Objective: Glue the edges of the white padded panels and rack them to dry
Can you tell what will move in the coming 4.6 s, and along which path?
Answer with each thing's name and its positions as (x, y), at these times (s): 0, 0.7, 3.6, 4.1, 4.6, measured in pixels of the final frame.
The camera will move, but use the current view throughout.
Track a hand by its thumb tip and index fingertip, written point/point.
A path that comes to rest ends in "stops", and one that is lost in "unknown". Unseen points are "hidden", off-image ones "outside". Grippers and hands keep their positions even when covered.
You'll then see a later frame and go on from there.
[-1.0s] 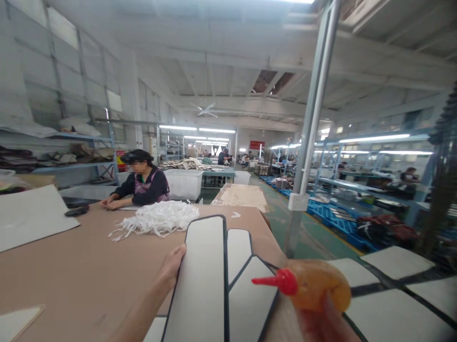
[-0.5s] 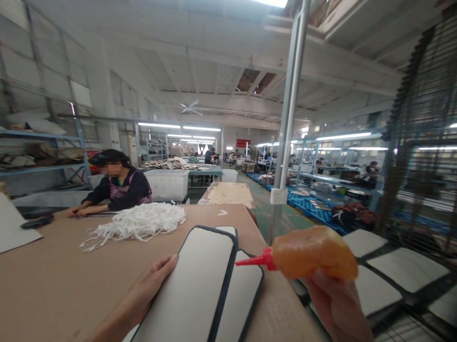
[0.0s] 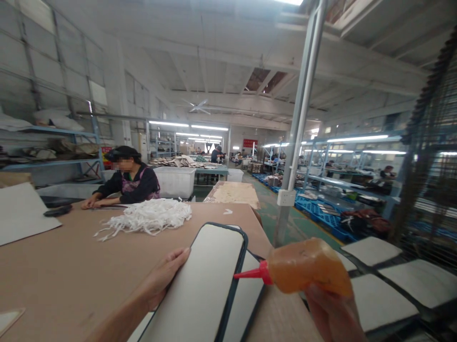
glue bottle with red nozzle: (306, 267) (335, 248) hidden (304, 293) (314, 267)
white padded panel with dark edge: (200, 285) (193, 292) (230, 295) (201, 296) (182, 309)
left hand: (196, 250)/(195, 260) (186, 263)/(180, 273) (236, 277)/(237, 269) (212, 272)/(215, 264) (201, 290)/(205, 267)
right hand: (310, 275)/(318, 241) (341, 252)/(335, 226) unknown

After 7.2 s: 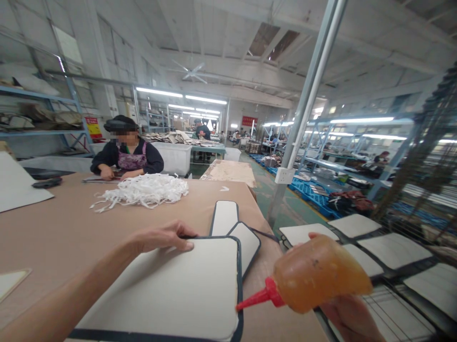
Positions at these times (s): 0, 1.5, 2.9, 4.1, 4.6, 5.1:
glue bottle with red nozzle: (316, 275) (308, 260) (288, 270) hidden hidden (263, 258)
white padded panel with dark edge: (168, 290) (185, 271) (188, 279) (189, 277) (190, 278) (189, 267)
left hand: (195, 248)/(199, 255) (195, 242)/(203, 241) (199, 237)/(204, 243) (202, 226)/(204, 233) (202, 224)/(202, 231) (199, 224)/(195, 232)
right hand: (326, 275)/(318, 238) (309, 271)/(321, 243) (288, 284)/(301, 245) unknown

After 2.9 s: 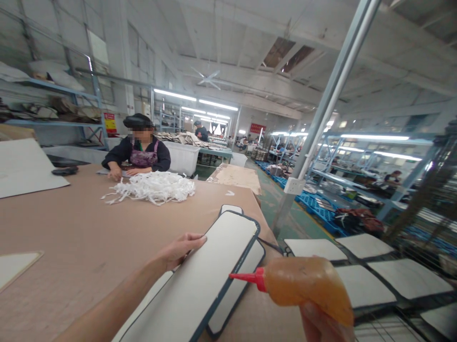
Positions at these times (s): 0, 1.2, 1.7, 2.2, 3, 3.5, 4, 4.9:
glue bottle with red nozzle: (303, 284) hidden hidden (275, 268) hidden hidden (250, 273) (250, 271)
white padded panel with dark edge: (196, 280) (197, 279) (197, 279) (197, 268) (214, 255) (212, 255) (208, 253) (201, 260)
left hand: (210, 239)/(213, 246) (214, 228)/(213, 236) (213, 226)/(211, 233) (209, 226)/(204, 234) (209, 244)/(213, 239) (204, 246)/(210, 239) (200, 247)/(208, 241) (196, 246)/(204, 239)

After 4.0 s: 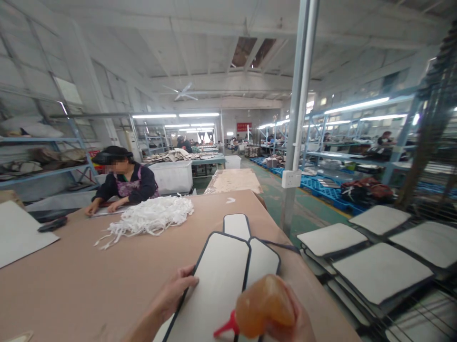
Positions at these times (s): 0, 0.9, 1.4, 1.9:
glue bottle with red nozzle: (262, 306) (262, 303) (263, 275) (277, 276)
white padded panel with dark edge: (213, 288) (207, 298) (210, 298) (208, 302)
left hand: (201, 283)/(210, 272) (196, 283)/(205, 270) (199, 285)/(209, 271) (193, 295)/(203, 281)
right hand: (267, 301)/(277, 268) (264, 309)/(274, 273) (262, 290)/(273, 264) (280, 283)/(287, 263)

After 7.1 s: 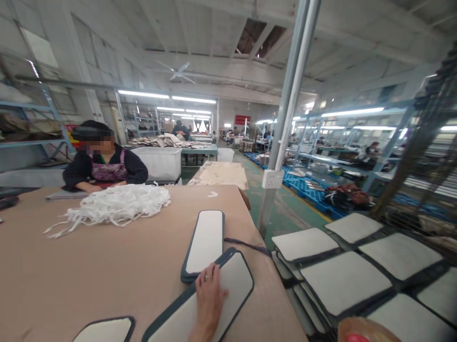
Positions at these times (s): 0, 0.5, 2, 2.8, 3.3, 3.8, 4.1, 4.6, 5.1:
white padded panel with dark edge: (204, 304) outside hidden hidden outside outside outside outside outside
left hand: (219, 286)/(218, 266) outside outside outside outside outside outside (136, 340)/outside (134, 337)/outside

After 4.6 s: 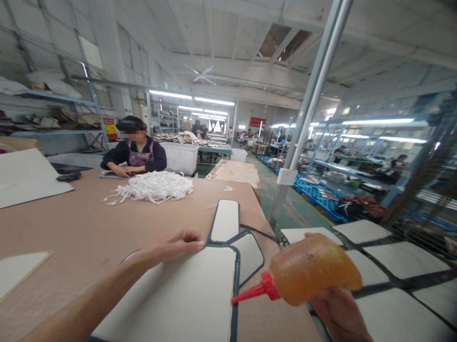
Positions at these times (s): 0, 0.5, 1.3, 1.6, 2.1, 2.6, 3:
glue bottle with red nozzle: (312, 270) (312, 277) (315, 277) (313, 273) (300, 256) (285, 250) (281, 255)
white padded panel with dark edge: (171, 296) (171, 300) (168, 291) (177, 280) (198, 271) (196, 273) (195, 278)
left hand: (209, 244)/(193, 251) (208, 242)/(192, 250) (196, 235)/(190, 244) (195, 232)/(191, 242) (195, 235)/(200, 241) (192, 238)/(200, 244) (195, 238)/(199, 246)
right hand: (314, 280)/(314, 249) (319, 286)/(316, 241) (312, 290)/(318, 247) (315, 285)/(325, 248) (303, 264)/(313, 234) (287, 259)/(296, 230) (285, 264)/(290, 238)

